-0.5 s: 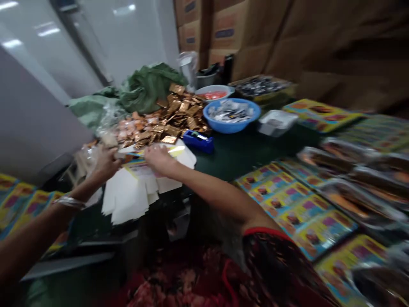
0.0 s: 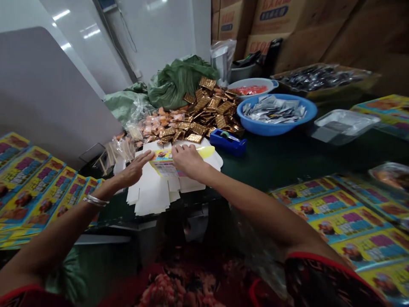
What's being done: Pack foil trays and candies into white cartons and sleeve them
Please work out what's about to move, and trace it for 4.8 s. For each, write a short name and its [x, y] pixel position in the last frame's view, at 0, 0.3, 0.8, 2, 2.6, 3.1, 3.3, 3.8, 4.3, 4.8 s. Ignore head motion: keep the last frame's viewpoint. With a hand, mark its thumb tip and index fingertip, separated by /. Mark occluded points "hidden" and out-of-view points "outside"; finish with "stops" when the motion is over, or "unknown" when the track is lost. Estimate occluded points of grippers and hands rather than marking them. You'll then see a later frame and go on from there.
yellow and blue printed carton: [167, 163] [179, 161] [184, 162] [185, 162] [181, 163] stops
left hand: [138, 167]/[152, 153] [165, 162]/[171, 148] [169, 165]/[172, 150] [185, 163]/[198, 151] [187, 167]/[194, 154] [163, 163]/[171, 157] [162, 164]/[169, 156] stops
right hand: [177, 157]/[174, 152] [188, 161]/[179, 149] [205, 147]/[200, 151] [211, 162]/[200, 148] [195, 168]/[193, 149] [196, 159]/[189, 151] [193, 161]/[186, 154] [240, 130]/[241, 138] [245, 131]/[250, 139] [244, 150]/[249, 147]

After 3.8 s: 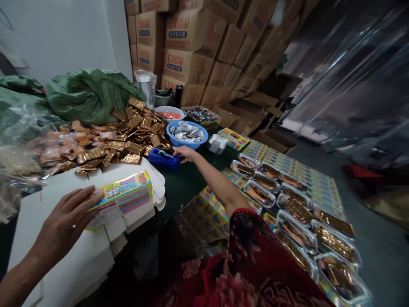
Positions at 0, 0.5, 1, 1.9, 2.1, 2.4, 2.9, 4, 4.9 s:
yellow and blue printed carton: [120, 198] [125, 194] [129, 195] [111, 206] [110, 196] [112, 193] [121, 190] [125, 223] [169, 217]
left hand: [90, 210]/[101, 194] [90, 212]/[101, 195] [91, 209]/[102, 192] [104, 222]/[112, 208] [98, 216]/[107, 203] [99, 215]/[103, 200] [95, 217]/[102, 197] [115, 233]/[121, 214] [131, 243]/[145, 226]
right hand: [172, 148]/[174, 154] [176, 148]/[180, 155] [177, 164]/[180, 161] [138, 192]/[149, 193] [128, 188]/[145, 189] [171, 159]/[173, 156] [171, 151]/[177, 154] [118, 232]/[131, 235] [180, 220]/[171, 192]

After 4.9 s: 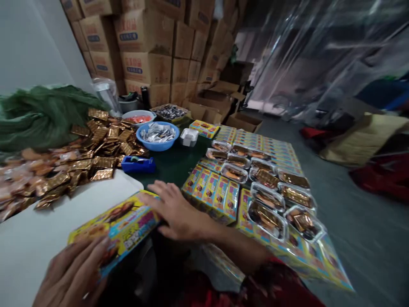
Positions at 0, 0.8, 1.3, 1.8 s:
yellow and blue printed carton: [118, 227] [207, 120] [183, 130] [183, 130]
printed carton with white inside: [58, 222] [58, 222] [58, 222] [71, 240]
right hand: [155, 222]/[140, 197] [205, 122]/[205, 119] [147, 195]/[136, 185] [115, 235]/[111, 229]

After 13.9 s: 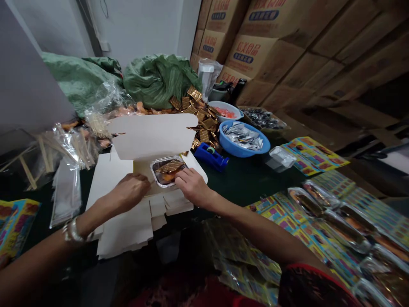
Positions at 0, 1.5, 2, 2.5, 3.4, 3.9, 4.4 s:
printed carton with white inside: hidden hidden hidden [185, 181] [177, 173] [178, 172] [177, 170]
foil tray of snacks: [169, 171] [194, 186] stops
clear packet of orange candy: hidden hidden hidden [122, 115] [166, 192] stops

